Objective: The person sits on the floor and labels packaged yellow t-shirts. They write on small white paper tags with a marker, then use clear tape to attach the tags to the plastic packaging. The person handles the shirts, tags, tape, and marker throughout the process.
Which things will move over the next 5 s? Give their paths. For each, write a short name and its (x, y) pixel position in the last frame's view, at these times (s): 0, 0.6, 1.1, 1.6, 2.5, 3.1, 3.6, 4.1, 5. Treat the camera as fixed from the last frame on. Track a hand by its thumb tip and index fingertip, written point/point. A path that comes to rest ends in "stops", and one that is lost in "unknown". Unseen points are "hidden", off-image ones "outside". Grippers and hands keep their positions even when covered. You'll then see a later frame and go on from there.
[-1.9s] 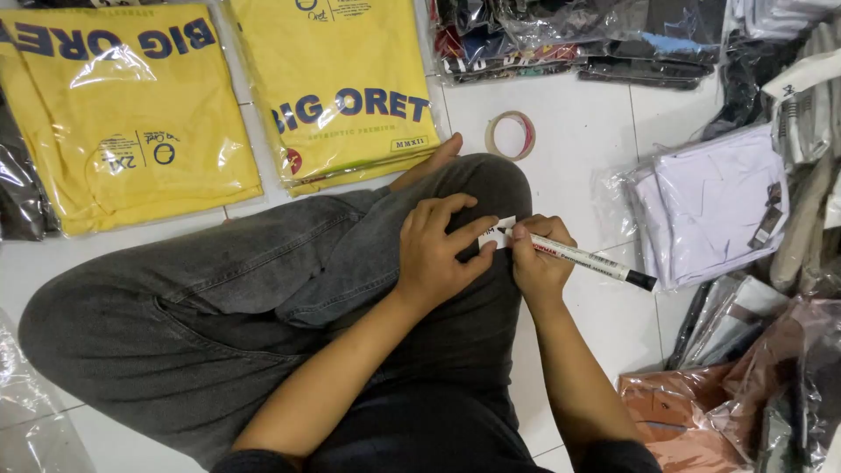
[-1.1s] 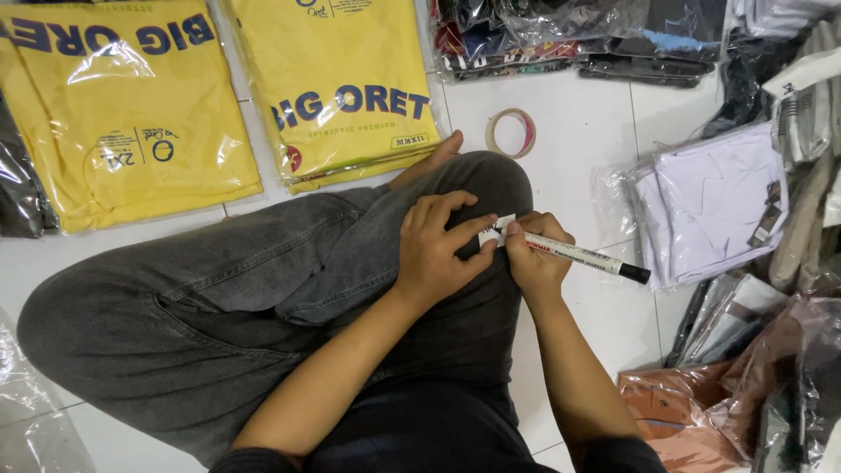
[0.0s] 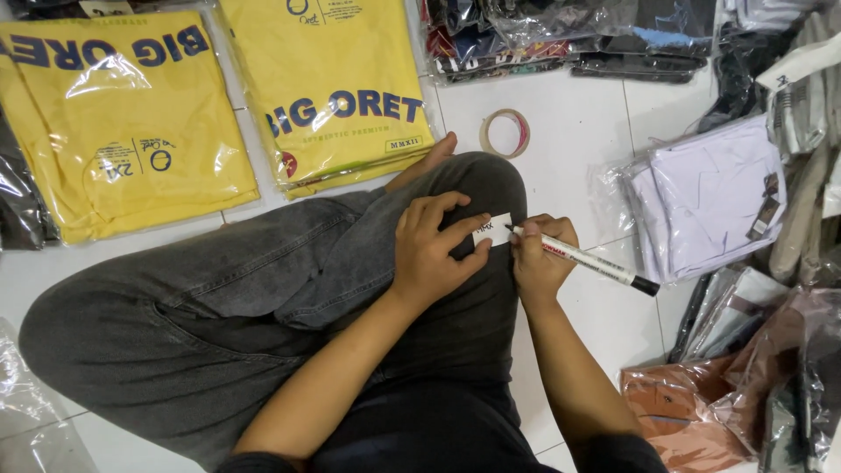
white permanent marker: (582, 258) (571, 249) (570, 250) (573, 251) (573, 254) (585, 255) (587, 255) (582, 265) (563, 263)
small white paper tag: (491, 231) (491, 231) (490, 232) (492, 232) (494, 232) (499, 231) (498, 233) (488, 245) (479, 246)
left hand: (487, 234)/(489, 216) (490, 234)/(488, 215) (492, 234)/(490, 215) (493, 235)/(489, 218) (495, 237)/(493, 217) stops
right hand: (531, 220)/(532, 239) (512, 216)/(517, 234) (507, 221)/(514, 239) (517, 217)/(520, 236) (516, 219)/(522, 239) (531, 221)/(532, 237) (528, 220)/(530, 240) (524, 233)/(528, 246) (501, 229)/(510, 245)

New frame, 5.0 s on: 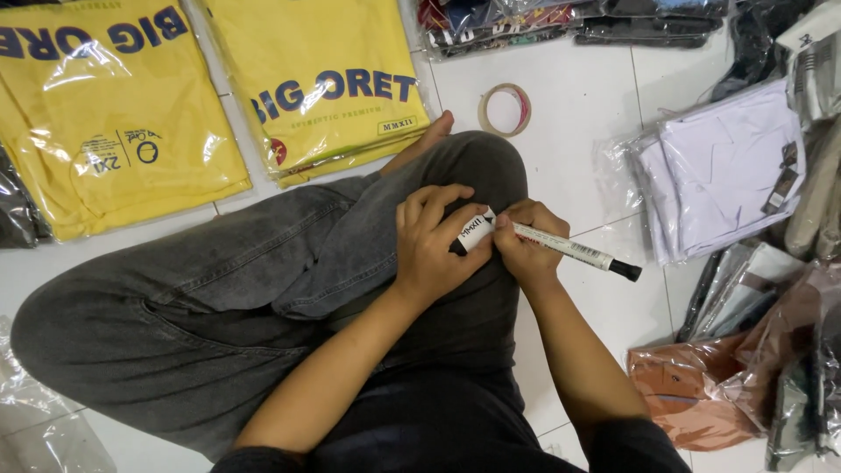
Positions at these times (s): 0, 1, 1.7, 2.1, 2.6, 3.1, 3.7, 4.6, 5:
white permanent marker: (564, 246) (564, 245) (571, 248) (568, 248) (565, 244) (598, 253) (584, 264) (564, 267) (574, 260)
small white paper tag: (476, 230) (475, 229) (478, 229) (477, 229) (477, 231) (486, 228) (494, 212) stops
left hand: (494, 227)/(488, 207) (492, 229)/(486, 207) (495, 232)/(488, 208) (495, 230)/(486, 208) (495, 230)/(487, 208) (504, 242)/(494, 209) (493, 234)/(477, 207) (479, 222)/(480, 223) (481, 222)/(478, 223)
right hand: (500, 212)/(509, 229) (501, 213)/(509, 229) (511, 214)/(517, 230) (507, 213)/(514, 229) (506, 208)/(513, 227) (550, 209)/(550, 228) (535, 224)/(540, 228) (516, 225)/(523, 238) (521, 225)/(532, 228)

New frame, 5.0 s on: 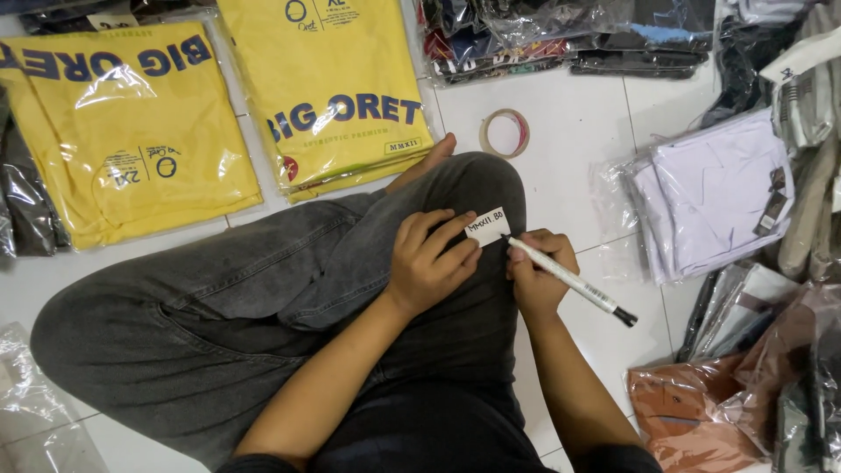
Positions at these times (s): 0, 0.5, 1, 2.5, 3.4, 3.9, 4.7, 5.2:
white permanent marker: (568, 277) (564, 269) (554, 261) (557, 266) (559, 268) (570, 268) (527, 249) (461, 184)
small white paper tag: (488, 227) (487, 224) (484, 225) (487, 226) (487, 225) (489, 226) (464, 206) (348, 125)
left hand: (479, 240)/(476, 240) (479, 240)/(479, 240) (479, 240)/(477, 240) (480, 238)/(478, 241) (480, 237)/(477, 240) (481, 238)/(480, 239) (457, 226)/(441, 205) (334, 145)/(336, 115)
right hand: (518, 243)/(527, 246) (504, 236)/(513, 244) (503, 229)/(507, 240) (504, 232)/(510, 246) (506, 232)/(513, 247) (517, 234)/(520, 248) (487, 205)/(516, 202) (442, 150)/(459, 139)

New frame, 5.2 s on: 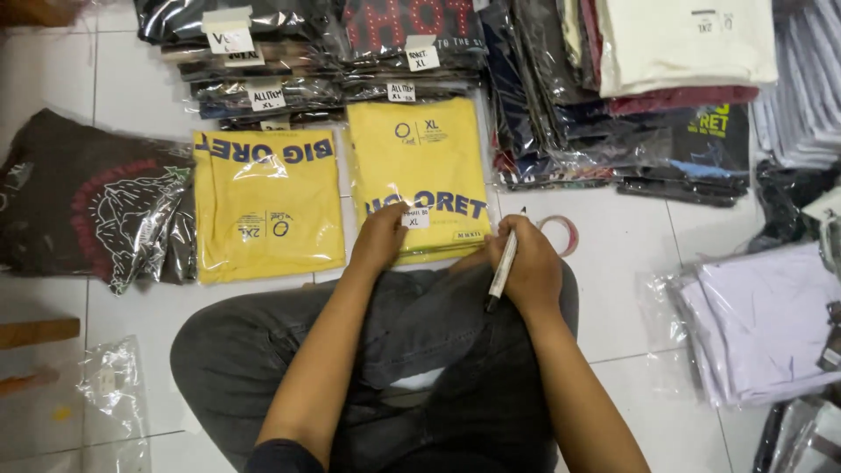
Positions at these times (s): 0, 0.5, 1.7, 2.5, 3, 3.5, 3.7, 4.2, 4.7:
white permanent marker: (503, 267) (502, 260) (482, 290) (487, 276) (521, 275) (577, 268) hidden hidden hidden
roll of tape: (557, 235) (557, 235) (557, 235) (557, 235) (557, 235) (557, 235) (544, 228) (403, 263) (397, 286)
left hand: (402, 232)/(407, 210) (404, 245)/(399, 238) (400, 246)/(415, 243) (434, 278)/(429, 270) (439, 283)/(438, 260) (399, 256)/(404, 254) (400, 252)/(404, 251) (389, 256)/(385, 223) (423, 301)/(427, 284)
right hand: (490, 239)/(504, 232) (490, 243)/(513, 215) (450, 270)/(453, 267) (457, 263)/(463, 270) (489, 261)/(490, 273) (570, 281)/(597, 284) (547, 259)/(545, 245) (460, 256)/(449, 250) (435, 259)/(428, 253)

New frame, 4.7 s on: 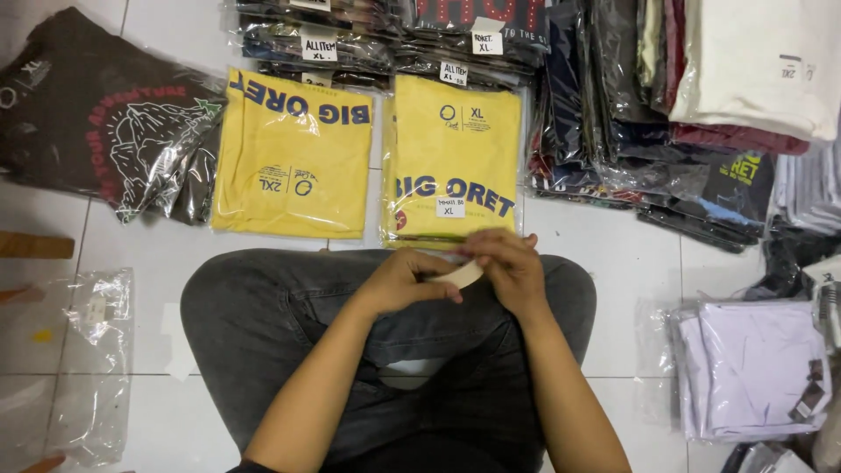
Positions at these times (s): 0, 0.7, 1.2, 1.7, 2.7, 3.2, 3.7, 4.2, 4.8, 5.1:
roll of tape: (455, 276) (441, 243) (437, 246) (440, 245) (445, 246) (435, 241) (434, 243) (426, 246) (423, 254) (429, 257)
left hand: (453, 297)/(457, 280) (462, 277)/(459, 265) (463, 276)/(460, 267) (468, 275)/(462, 263) (467, 274)/(461, 264) (460, 260)/(456, 257) (446, 261)/(456, 267) (440, 258)/(440, 269) (431, 268)/(433, 286) (438, 264)/(436, 288)
right hand: (476, 256)/(467, 249) (467, 245)/(468, 243) (464, 248)/(463, 249) (468, 244)/(466, 241) (479, 239)/(475, 255) (474, 249)/(462, 256) (461, 251)/(469, 210) (454, 258)/(445, 255) (447, 266)/(441, 266) (453, 263)/(447, 266)

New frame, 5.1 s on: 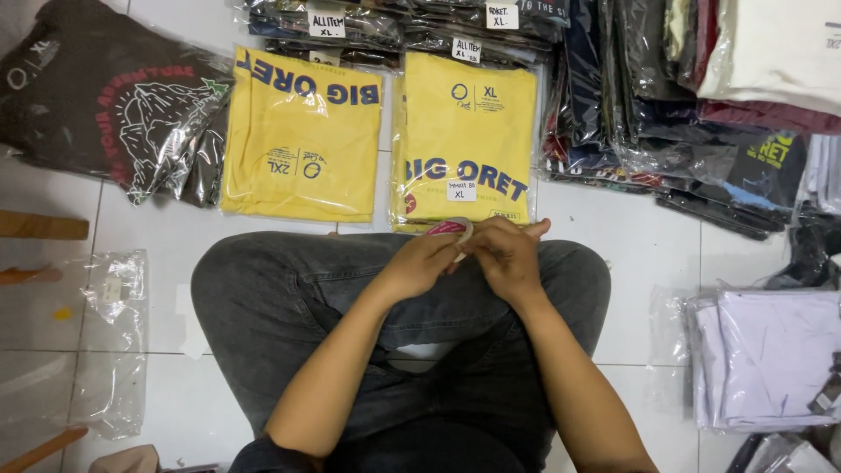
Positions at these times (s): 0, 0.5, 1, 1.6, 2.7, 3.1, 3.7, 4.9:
small white paper tag: (461, 191) (461, 191) (461, 191) (464, 197) (593, 336) (604, 342) stops
roll of tape: (447, 239) (463, 247) (336, 194) (356, 218) stops
small strip of tape: hidden hidden (580, 225) (498, 219) (597, 342) (587, 337) (586, 331) (579, 329)
left hand: (456, 247)/(453, 272) (459, 238)/(470, 250) (365, 200)/(362, 210) (454, 208)/(434, 196) (558, 350)/(537, 322) (586, 335)/(574, 320) (571, 325)/(566, 323) (568, 325)/(563, 322)
right hand: (471, 246)/(465, 249) (487, 241)/(483, 249) (571, 216)/(582, 217) (503, 221)/(511, 216) (607, 342)/(612, 340) (591, 340)/(594, 335) (595, 341)/(617, 320) (584, 341)/(609, 333)

